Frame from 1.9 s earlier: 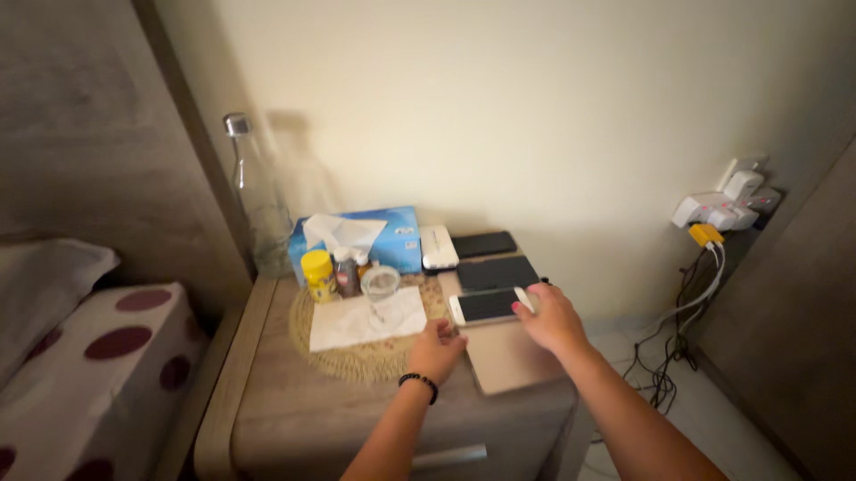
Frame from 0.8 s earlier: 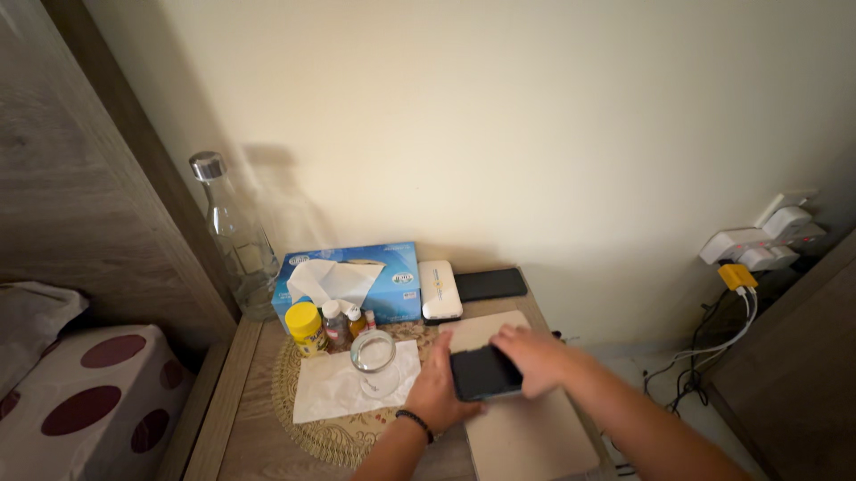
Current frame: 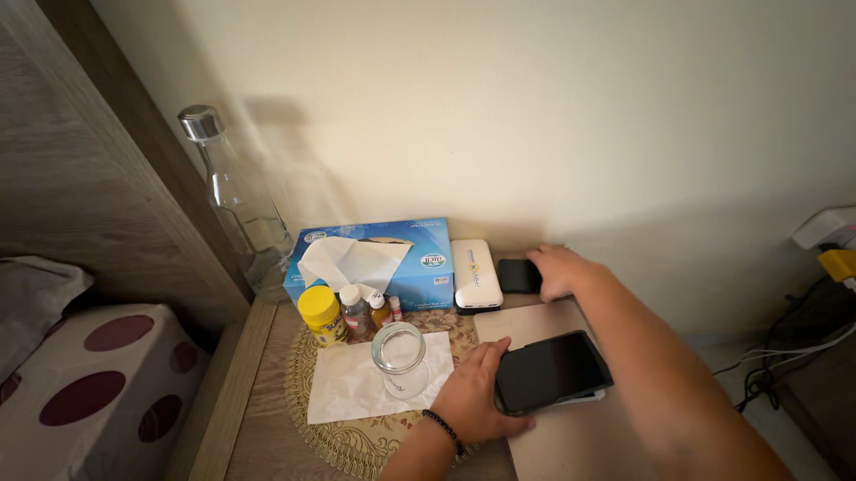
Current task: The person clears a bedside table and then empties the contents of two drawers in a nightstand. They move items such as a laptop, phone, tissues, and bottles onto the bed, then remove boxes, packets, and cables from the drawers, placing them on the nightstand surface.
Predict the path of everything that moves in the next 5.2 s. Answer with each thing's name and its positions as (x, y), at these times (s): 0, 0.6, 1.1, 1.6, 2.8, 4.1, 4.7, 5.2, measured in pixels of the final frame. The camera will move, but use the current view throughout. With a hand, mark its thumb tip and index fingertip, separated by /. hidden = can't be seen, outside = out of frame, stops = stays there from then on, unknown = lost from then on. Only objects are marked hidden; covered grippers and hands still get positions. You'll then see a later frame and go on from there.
white smartphone: (575, 395) (563, 403) hidden hidden (520, 409) hidden hidden outside
dark phone in teal case: (551, 371) (550, 389) (557, 370) (562, 374) (531, 396) (536, 386) (342, 440) outside
black phone: (527, 275) (540, 366) (554, 371) (556, 373) (537, 399) (560, 404) outside outside
white power bank: (475, 274) (475, 274) (472, 270) (481, 270) (527, 363) (564, 363) (385, 408) outside
beige laptop: (564, 414) (564, 414) (564, 414) (564, 414) (564, 414) (570, 422) (403, 478) outside
left hand: (529, 427)/(503, 339) (531, 416)/(472, 315) (532, 414)/(508, 340) (531, 422)/(509, 345) (491, 359)/(486, 352) (512, 351)/(487, 366) (314, 386)/(316, 379) outside
right hand: (549, 295)/(531, 252) (568, 380)/(531, 331) (455, 311)/(494, 244) (477, 308)/(510, 249) (537, 412)/(521, 327) (558, 371)/(560, 351) (386, 407)/(412, 342) outside

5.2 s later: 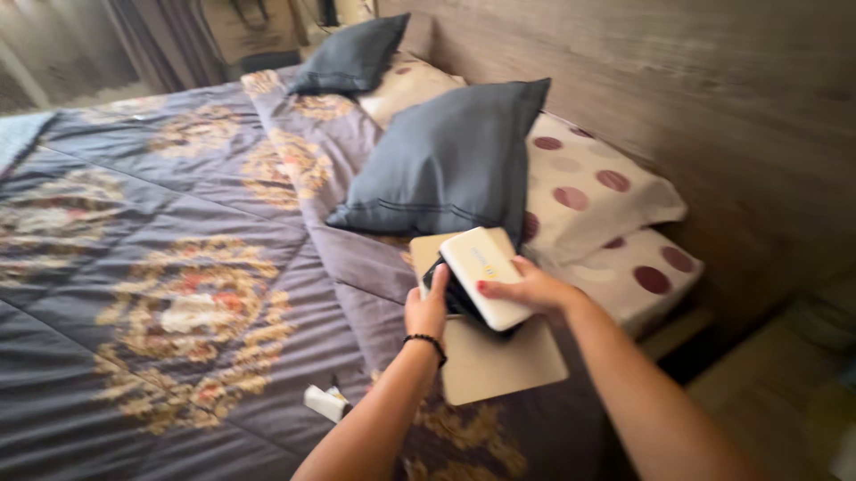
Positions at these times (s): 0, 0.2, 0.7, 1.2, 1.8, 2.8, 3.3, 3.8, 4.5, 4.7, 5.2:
white smartphone: (452, 305) (449, 305) (439, 307) (429, 308) stops
dark phone in teal case: (455, 291) (422, 288) (429, 291) (438, 294) stops
black phone: (471, 297) (437, 292) (429, 315) hidden hidden hidden hidden hidden hidden hidden (464, 307)
white power bank: (487, 277) (451, 272) (427, 276) (458, 275) stops
beige laptop: (487, 327) (448, 319) (432, 325) (465, 314) stops
yellow jar: outside outside outside outside outside outside outside outside outside outside (731, 294)
small clear bottle with white cap: outside outside outside outside outside outside outside outside outside outside (779, 313)
small amber bottle: outside outside outside outside outside outside outside outside outside outside (852, 313)
left hand: (440, 267)/(442, 281) (406, 265)/(396, 282) (414, 267)/(391, 273) (511, 215)/(506, 207) outside outside outside outside outside outside (777, 310)/(746, 271)
right hand: (479, 287)/(505, 262) (446, 281)/(461, 268) (419, 291)/(449, 274) (543, 250)/(557, 240) outside outside outside outside outside outside (837, 318)/(811, 306)

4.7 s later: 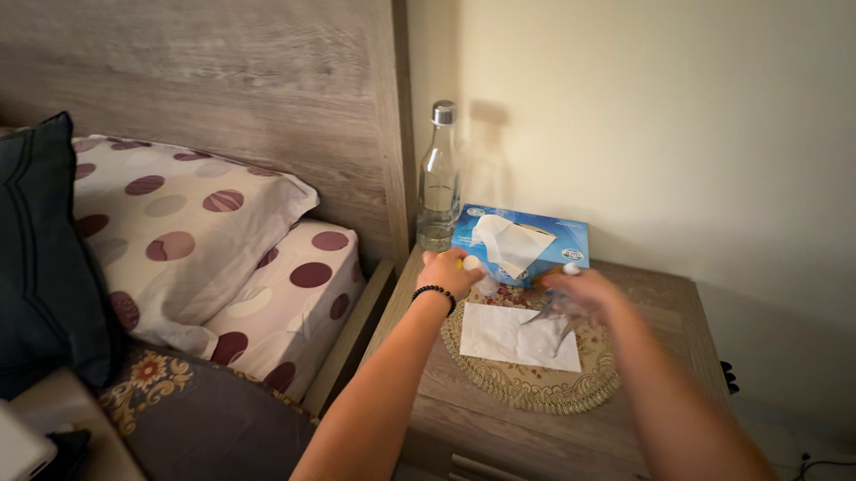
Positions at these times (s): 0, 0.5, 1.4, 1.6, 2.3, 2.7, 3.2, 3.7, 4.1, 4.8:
yellow jar: (457, 270) (304, 291) outside outside hidden hidden hidden hidden hidden hidden
small clear bottle with white cap: (480, 274) (334, 289) outside outside hidden hidden hidden hidden hidden hidden
small amber bottle: (556, 277) (376, 262) outside outside hidden hidden hidden hidden hidden hidden
clear drinking glass: (551, 325) (390, 334) outside outside outside stops
white tissue sheet: (516, 337) (516, 337) (516, 337) (516, 337) (516, 337) (516, 337) (522, 345) (463, 281) (462, 194) (434, 159)
blue tissue box: (520, 246) (520, 246) (520, 246) (520, 246) (520, 246) (520, 246) (515, 255) (558, 262) (554, 261) (528, 247)
glass bottle with metal cap: (439, 182) (439, 182) (439, 182) (439, 182) (439, 182) (439, 182) (439, 182) (439, 182) (426, 200) (396, 176)
left hand: (482, 275)/(465, 259) (335, 286)/(317, 262) outside outside outside (338, 303)/(328, 290) (496, 350)/(483, 305) (429, 262)/(433, 252) (431, 173)/(441, 156) (390, 137)/(395, 107)
right hand: (544, 281)/(545, 284) (371, 270)/(367, 265) outside outside (16, 418)/(19, 379) (393, 261)/(396, 258) (530, 295)/(524, 250) (567, 284)/(564, 255) (564, 288)/(563, 256) (541, 274)/(539, 242)

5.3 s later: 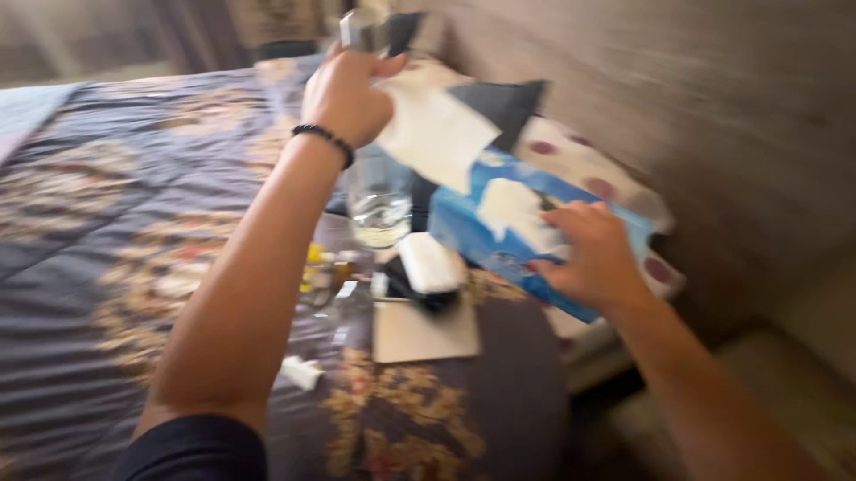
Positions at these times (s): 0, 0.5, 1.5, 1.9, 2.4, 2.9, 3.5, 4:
white tissue sheet: (433, 131) (186, 206) (171, 241) (327, 265) hidden hidden hidden hidden
blue tissue box: (535, 230) (285, 218) (258, 265) stops
glass bottle with metal cap: (374, 154) (136, 233) (123, 241) (125, 267) hidden hidden hidden hidden
left hand: (380, 94)/(396, 61) (138, 185)/(147, 158) (155, 241)/(161, 220) (312, 276)/(320, 240) (686, 385)/(693, 357) (787, 465)/(785, 444) (853, 415)/(848, 396) (806, 384)/(797, 367)
right hand: (534, 266)/(544, 220) (322, 231)/(293, 214) (321, 256)/(298, 230) (397, 281)/(386, 254) (771, 437)/(791, 432) outside outside outside

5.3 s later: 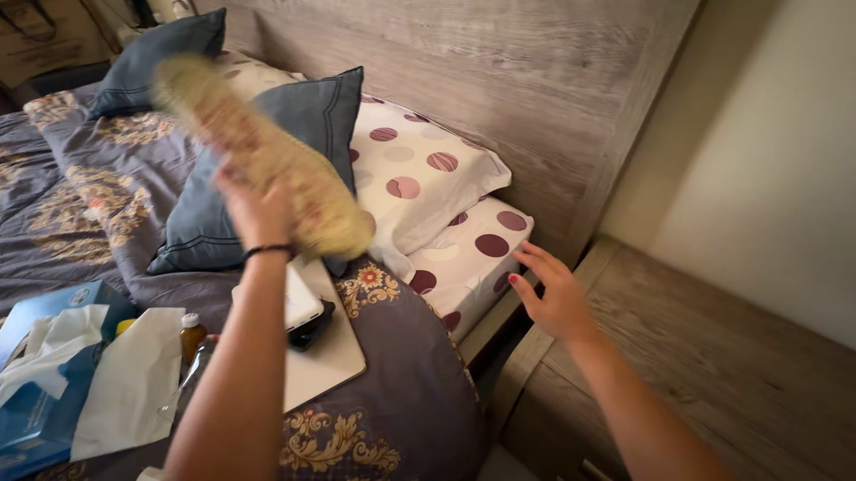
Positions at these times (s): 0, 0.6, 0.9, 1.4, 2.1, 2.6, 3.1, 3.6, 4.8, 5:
round floral placemat: (265, 158) (326, 269) (326, 269) (326, 269) (326, 269) (326, 269) hidden hidden hidden hidden
left hand: (279, 171)/(233, 150) (622, 365)/(621, 340) (657, 432)/(646, 364) (654, 416)/(645, 370) outside outside outside outside outside outside
right hand: (513, 280)/(518, 254) (653, 417)/(658, 426) outside outside outside outside outside outside outside outside

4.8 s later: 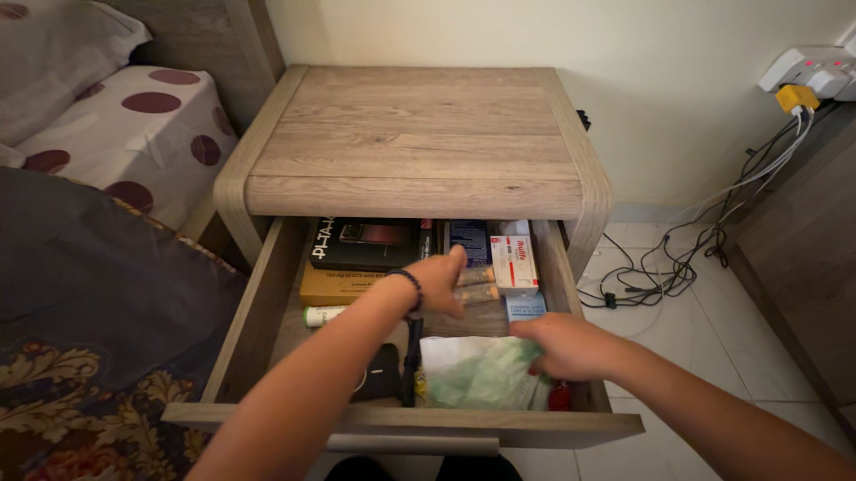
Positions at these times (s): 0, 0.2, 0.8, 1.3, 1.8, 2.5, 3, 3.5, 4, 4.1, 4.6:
clear plastic battery case: (473, 285) (448, 267) (390, 196) (417, 113) (432, 115) (420, 121) stops
green plastic bag with papers: (484, 373) (491, 363) (526, 223) (525, 113) (502, 97) stops
red packet: (559, 395) (565, 389) (546, 291) (528, 157) (506, 135) (506, 135) (506, 135) (506, 135) (506, 135) (506, 135) hidden
dark blue box: (468, 238) (468, 238) (468, 238) (468, 238) (468, 238) (471, 241) (479, 246) (468, 287) (460, 179) (461, 148) (465, 103)
white and red medicine box: (514, 262) (514, 262) (514, 262) (514, 262) (514, 262) (522, 294) (533, 344) (530, 361) (540, 190) (545, 160) (516, 109)
light blue lens wipes box: (526, 309) (526, 309) (526, 309) (526, 309) (526, 309) (526, 309) (522, 279) (518, 250) (514, 222) (527, 189) (503, 135)
left hand: (460, 314)/(458, 269) (439, 297)/(436, 252) (403, 209)/(377, 176) (429, 142)/(396, 111) (439, 136)/(416, 124) (472, 258)/(448, 239) (491, 271)/(444, 239) (457, 284)/(457, 295) (441, 172)/(436, 171) (451, 147)/(441, 143) (467, 122)/(444, 102)
right hand: (532, 374)/(515, 345) (537, 356)/(520, 340) (567, 242)/(560, 224) (551, 134)/(551, 124) (514, 147)/(526, 148) (537, 336)/(498, 253) (542, 370)/(496, 296) (530, 367)/(504, 316) (545, 181)/(541, 169) (554, 151)/(545, 146) (522, 99)/(528, 98)

